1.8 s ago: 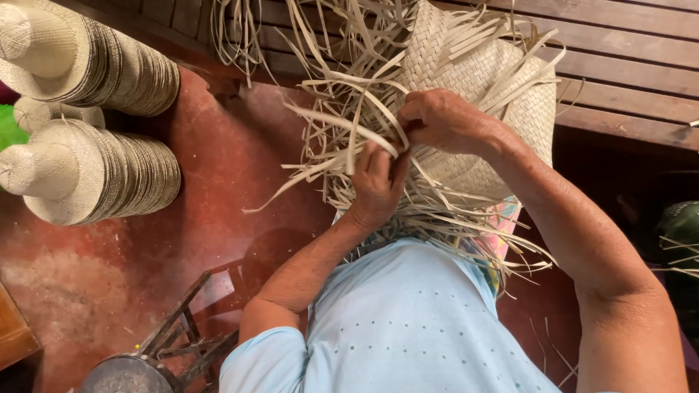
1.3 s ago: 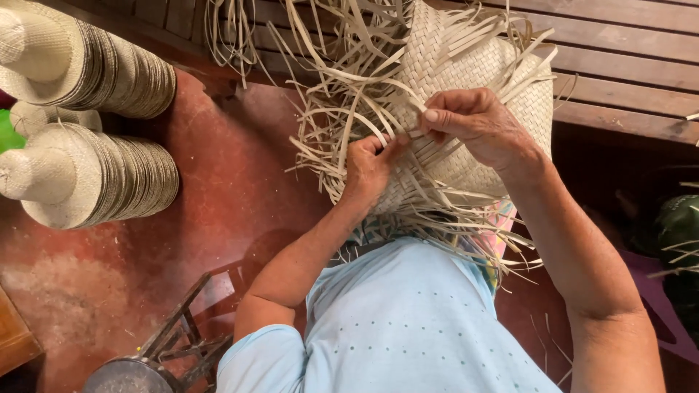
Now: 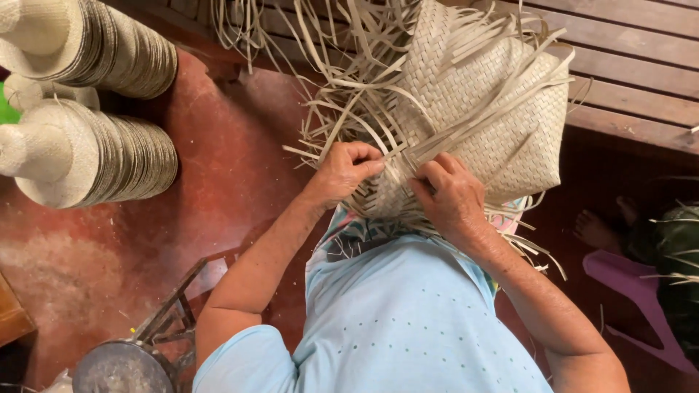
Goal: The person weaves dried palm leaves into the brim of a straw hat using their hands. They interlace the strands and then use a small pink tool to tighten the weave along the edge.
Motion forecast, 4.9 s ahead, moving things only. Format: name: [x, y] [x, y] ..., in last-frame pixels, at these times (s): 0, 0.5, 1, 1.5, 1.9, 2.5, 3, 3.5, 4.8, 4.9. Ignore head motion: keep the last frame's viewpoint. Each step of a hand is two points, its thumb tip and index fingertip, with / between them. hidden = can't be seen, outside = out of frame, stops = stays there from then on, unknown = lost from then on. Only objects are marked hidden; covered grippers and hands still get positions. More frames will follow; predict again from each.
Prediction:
left hand: [388, 167]/[385, 167] [391, 172]/[393, 165] [398, 165]/[397, 167] [397, 163]/[390, 171] [397, 159]/[396, 166] [393, 154]/[396, 165] [401, 159]/[400, 170] [402, 166]/[394, 172] [407, 162]/[386, 182] [413, 162]/[393, 184]
right hand: [412, 183]/[423, 179] [385, 154]/[385, 156] [424, 158]/[440, 160] [445, 140]/[435, 140] [432, 136]/[439, 137] [400, 186]/[407, 185] [410, 186]/[420, 178] [412, 147]/[394, 140] [421, 183]/[444, 184] [417, 180]/[433, 177]

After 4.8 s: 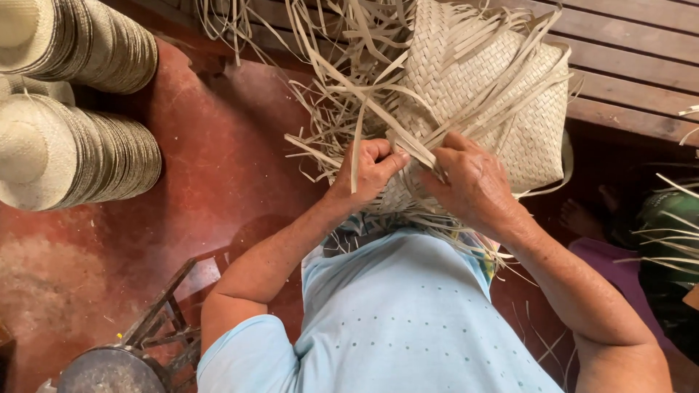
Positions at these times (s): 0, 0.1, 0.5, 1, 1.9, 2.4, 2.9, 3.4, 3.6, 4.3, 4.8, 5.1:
left hand: [408, 157]/[387, 177] [415, 156]/[394, 179] [413, 152]/[397, 173] [407, 160]/[395, 178] [414, 150]/[387, 184] [416, 148]/[385, 173] [377, 89]/[374, 110] [295, 28]/[229, 15] [380, 142]/[374, 153] [414, 156]/[395, 174] [407, 147]/[398, 173] [386, 178]/[370, 151]
right hand: [422, 177]/[445, 179] [417, 175]/[434, 172] [441, 161]/[422, 160] [441, 140]/[428, 118] [419, 160]/[423, 161] unknown

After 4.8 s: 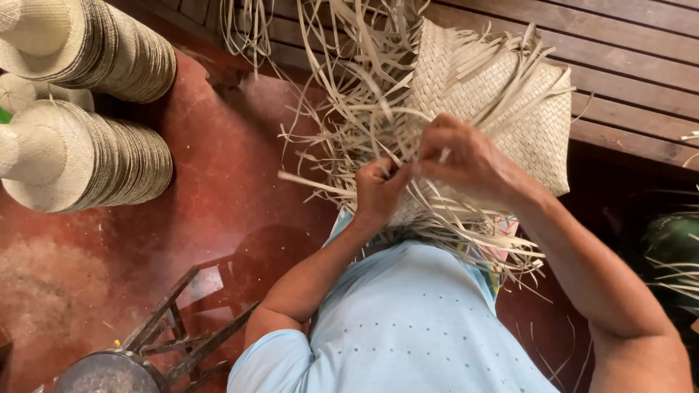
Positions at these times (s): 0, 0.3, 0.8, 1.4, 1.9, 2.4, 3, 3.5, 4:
left hand: [414, 162]/[405, 187] [394, 191]/[378, 163] [367, 68]/[375, 62] outside [308, 176]/[280, 187] [396, 165]/[390, 169] [396, 179]/[399, 176] [402, 178]/[405, 172] [408, 176]/[413, 174]
right hand: [418, 181]/[428, 173] [416, 194]/[437, 157] [443, 200]/[440, 196] [440, 206]/[441, 202] [442, 201]/[443, 202] [443, 204]/[443, 202] [433, 173]/[435, 165] [422, 188]/[433, 170] [404, 178]/[401, 176]

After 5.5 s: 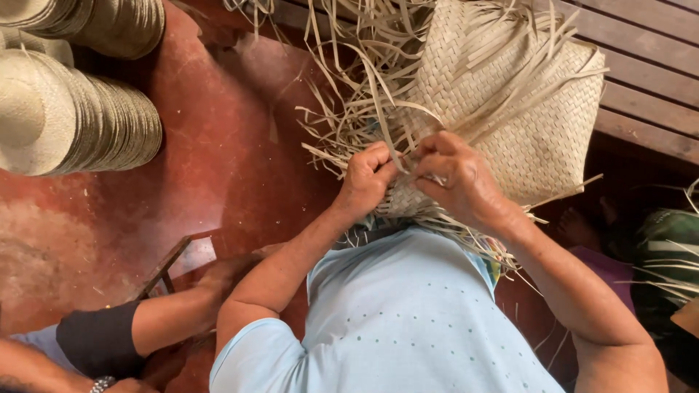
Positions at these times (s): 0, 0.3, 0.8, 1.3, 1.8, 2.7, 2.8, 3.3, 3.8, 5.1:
left hand: [401, 156]/[398, 173] [408, 155]/[402, 169] [413, 156]/[409, 170] [411, 152]/[412, 163] [410, 155]/[406, 170] [410, 160]/[407, 168] [411, 159]/[408, 171] [413, 154]/[390, 179] [418, 158]/[402, 178] [421, 155]/[395, 168]
right hand: [413, 185]/[415, 179] [429, 185]/[429, 171] [431, 181]/[449, 193] [432, 186]/[432, 186] [423, 153]/[407, 133] [402, 142]/[417, 148] [406, 144]/[419, 153] [428, 191]/[452, 188] [436, 184]/[437, 185] [433, 192]/[440, 177]

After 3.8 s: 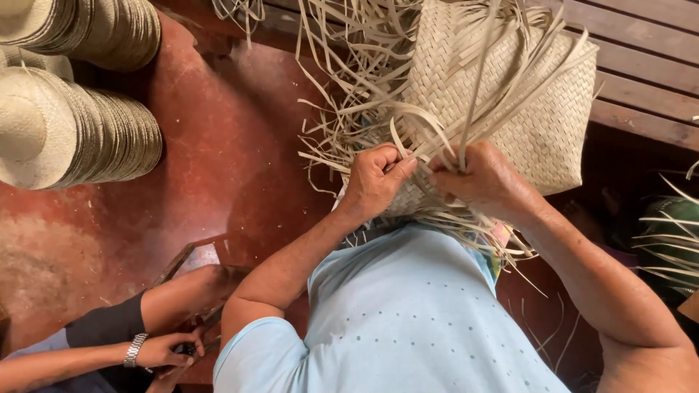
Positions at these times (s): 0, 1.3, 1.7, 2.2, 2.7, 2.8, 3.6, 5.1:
left hand: [413, 158]/[399, 178] [416, 154]/[392, 168] [391, 88]/[390, 95] [392, 144]/[394, 161] [412, 148]/[410, 159] [407, 154]/[403, 165] [414, 152]/[410, 153] [382, 149]/[393, 165]
right hand: [432, 182]/[434, 184] [431, 191]/[436, 176] [438, 192]/[436, 191] [437, 197]/[433, 192] [434, 199]/[432, 195] [431, 193]/[430, 187] [426, 132]/[424, 137] [421, 173]/[430, 156]

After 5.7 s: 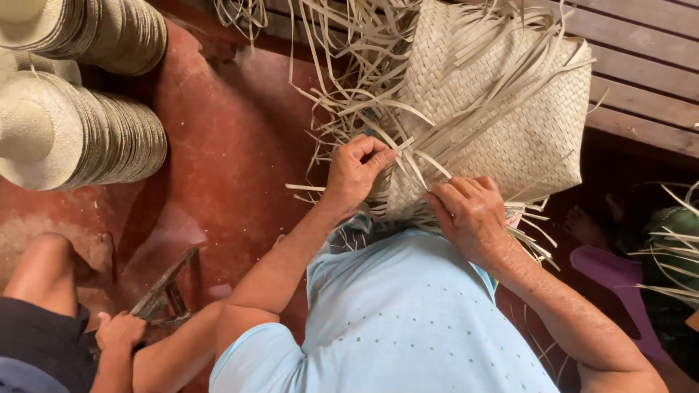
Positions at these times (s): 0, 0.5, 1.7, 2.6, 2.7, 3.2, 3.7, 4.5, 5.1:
left hand: [397, 152]/[392, 157] [404, 172]/[401, 168] [407, 166]/[402, 164] [409, 159]/[411, 169] [406, 160]/[408, 171] stops
right hand: [427, 197]/[436, 200] [419, 179]/[427, 167] [429, 151]/[440, 161] [403, 157]/[408, 157] [397, 153]/[403, 152] [413, 197]/[415, 199] [431, 176]/[437, 174] [407, 155]/[426, 160] [397, 145]/[405, 144]

